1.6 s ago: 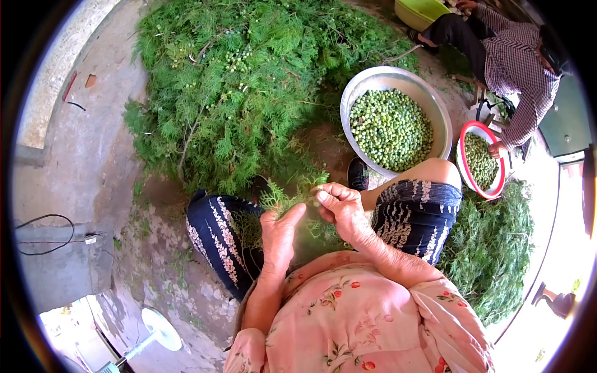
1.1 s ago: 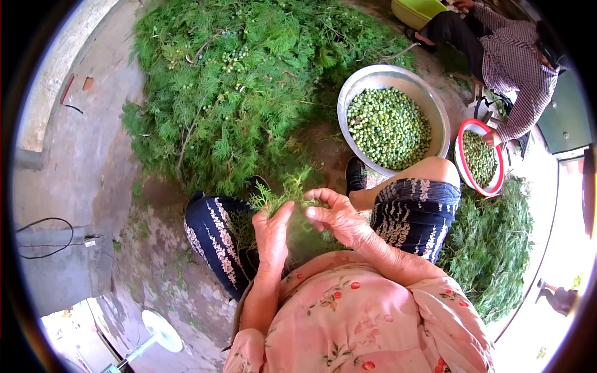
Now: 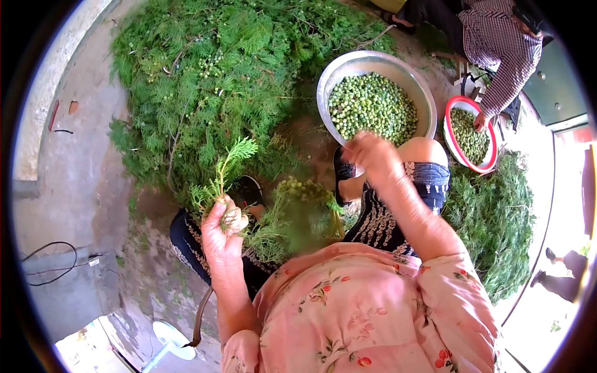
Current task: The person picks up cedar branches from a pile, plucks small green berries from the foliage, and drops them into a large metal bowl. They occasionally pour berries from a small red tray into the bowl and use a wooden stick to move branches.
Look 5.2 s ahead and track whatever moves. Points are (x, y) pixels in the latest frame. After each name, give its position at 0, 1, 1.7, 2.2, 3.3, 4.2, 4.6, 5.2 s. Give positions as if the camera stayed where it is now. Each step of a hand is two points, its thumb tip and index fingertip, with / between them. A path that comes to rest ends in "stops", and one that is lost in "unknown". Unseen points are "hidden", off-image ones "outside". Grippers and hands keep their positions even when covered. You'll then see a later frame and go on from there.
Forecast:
long cedar branch with green berries: (266, 216) (272, 212) (280, 210) (283, 210) stops
left hand: (216, 200)/(224, 199) (242, 213)/(247, 210) (276, 208)/(276, 199) (281, 208)/(280, 201) (285, 214)/(282, 205) (288, 210)/(290, 208) (280, 209)/(281, 216) (285, 211)/(285, 209)
right hand: (360, 140)/(356, 136) (274, 229)/(277, 232) (287, 222)/(285, 220) (292, 204)/(288, 191) (294, 204)/(292, 199) (298, 186)/(297, 194) (299, 198)/(299, 196) (300, 194)/(297, 191)

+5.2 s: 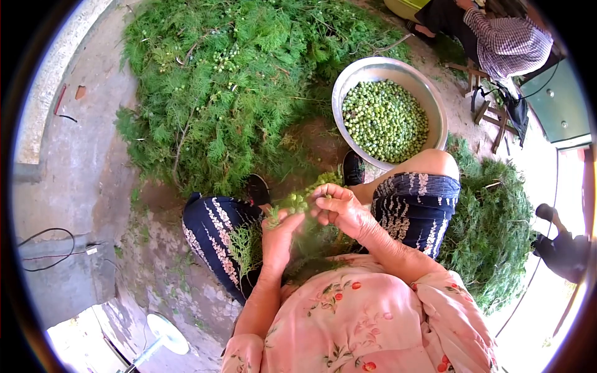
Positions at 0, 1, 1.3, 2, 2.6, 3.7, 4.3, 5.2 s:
long cedar branch with green berries: (300, 216) (301, 218) (301, 220) (300, 222) (301, 222) (294, 222) (297, 217) (318, 147)
left hand: (300, 215)/(299, 213) (302, 218)/(303, 213) (306, 219)/(305, 217) (304, 217)/(301, 224) (298, 216)/(297, 219) (290, 216)/(291, 215) (280, 219)/(281, 219) (338, 240)/(331, 226)
right hand: (317, 199)/(313, 196) (321, 194)/(316, 189) (307, 215)/(303, 200) (304, 223)/(303, 209) (329, 176)/(330, 177) (301, 219)/(302, 215) (333, 188)/(330, 191) (338, 187)/(334, 172)

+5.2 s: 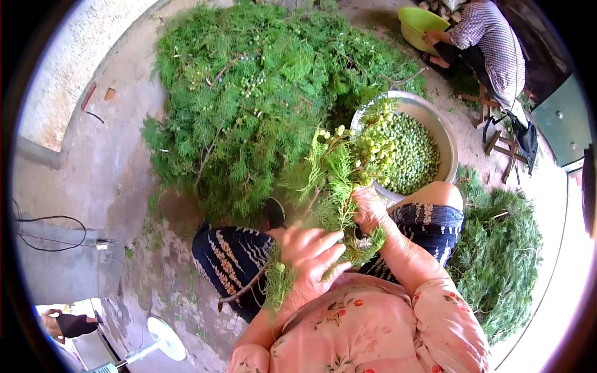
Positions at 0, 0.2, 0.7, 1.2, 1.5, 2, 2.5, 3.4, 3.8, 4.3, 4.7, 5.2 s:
long cedar branch with green berries: (334, 177) (347, 146) (370, 141) (389, 160) (388, 168) (388, 170) (393, 167) (361, 128) (297, 86) (262, 96) (267, 94) (274, 91)
left hand: (345, 260)/(340, 247) (337, 248)/(343, 234) (314, 195)/(319, 180) (341, 181)/(343, 171) (351, 188)/(351, 177) (342, 187)/(346, 180) (444, 140)/(430, 96) (342, 133)/(340, 122) (251, 78)/(247, 72) (257, 93)/(257, 89) (266, 88)/(267, 84) (279, 88)/(278, 88)
right hand: (350, 215)/(347, 201) (354, 153)/(343, 149) (354, 192)/(359, 179) (361, 208)/(363, 198) (367, 210)/(369, 202) (368, 209)/(369, 204) (363, 196)/(364, 193) (336, 170)/(331, 157) (300, 149)/(304, 143) (264, 94)/(263, 77) (269, 87)/(269, 86) (276, 75)/(275, 77)

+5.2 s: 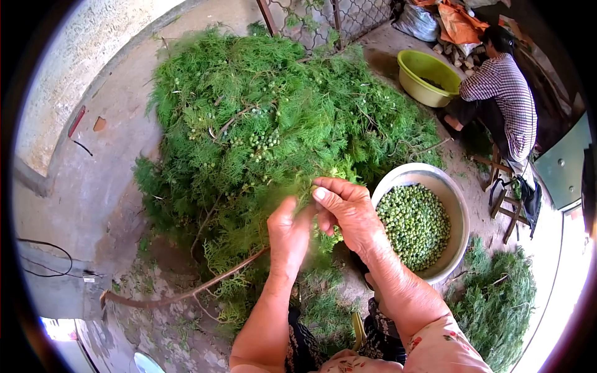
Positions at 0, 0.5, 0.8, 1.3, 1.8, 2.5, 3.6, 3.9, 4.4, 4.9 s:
long cedar branch with green berries: (312, 210) (314, 211) (313, 212) (310, 209) (318, 212) (317, 220) (327, 219) (330, 224) (332, 226) (329, 211)
left hand: (316, 204)/(315, 205) (308, 199)/(307, 199) (307, 199)/(300, 210) (305, 200)/(299, 214) (320, 212)/(317, 211) (306, 206)/(301, 207) (321, 216)/(324, 208) (324, 224)/(329, 217) (328, 216)/(335, 214) (323, 205)/(322, 197)
right hand: (317, 191)/(313, 188) (323, 197)/(316, 190) (329, 187)/(322, 187) (336, 181)/(330, 173) (328, 206)/(323, 193) (351, 169)/(345, 165) (340, 186)/(331, 181) (330, 210)/(319, 194) (326, 201)/(318, 194) (366, 167)/(360, 163)

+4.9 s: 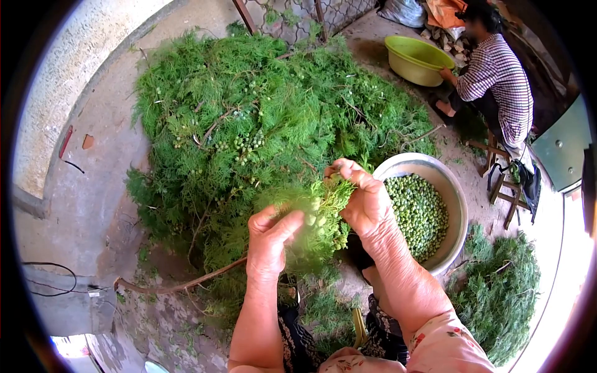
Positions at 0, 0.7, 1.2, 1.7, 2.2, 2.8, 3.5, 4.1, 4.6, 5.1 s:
left hand: (299, 213)/(297, 204) (307, 214)/(306, 208) (292, 208)/(288, 199) (293, 206)/(291, 201) (294, 206)/(294, 198) (279, 200)/(277, 202) (304, 209)/(298, 197) (292, 205)/(290, 200) (299, 202)/(298, 201) (260, 197)/(270, 204)
right hand: (345, 166)/(339, 162) (319, 184)/(316, 188) (317, 195)/(314, 183) (305, 203)/(306, 194) (310, 200)/(308, 194) (380, 166)/(380, 156) (313, 202)/(311, 205) (326, 199)/(324, 187) (323, 193)/(319, 194) (408, 174)/(409, 162)

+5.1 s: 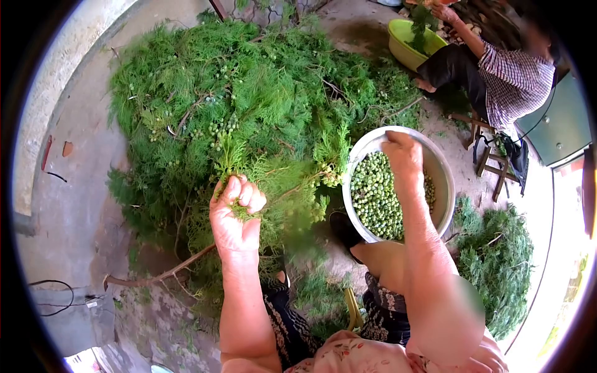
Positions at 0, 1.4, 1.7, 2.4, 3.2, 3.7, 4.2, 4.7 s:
long cedar branch with green berries: (275, 196) (284, 184) (285, 190) (292, 178) (265, 159) (241, 146) (245, 149) (237, 148)
left hand: (228, 177)/(240, 184) (201, 196)/(198, 176) (229, 216)/(210, 205) (272, 225)/(277, 199) (234, 196)/(228, 184) (193, 201)/(208, 187) (208, 206)/(232, 188) (194, 210)/(219, 188)
right hand: (387, 144)/(387, 132) (294, 170)/(293, 179) (302, 168)/(301, 176) (309, 163)/(309, 168) (319, 160)/(313, 156) (295, 165)/(291, 164) (259, 218)/(253, 212) (260, 224)/(254, 216)

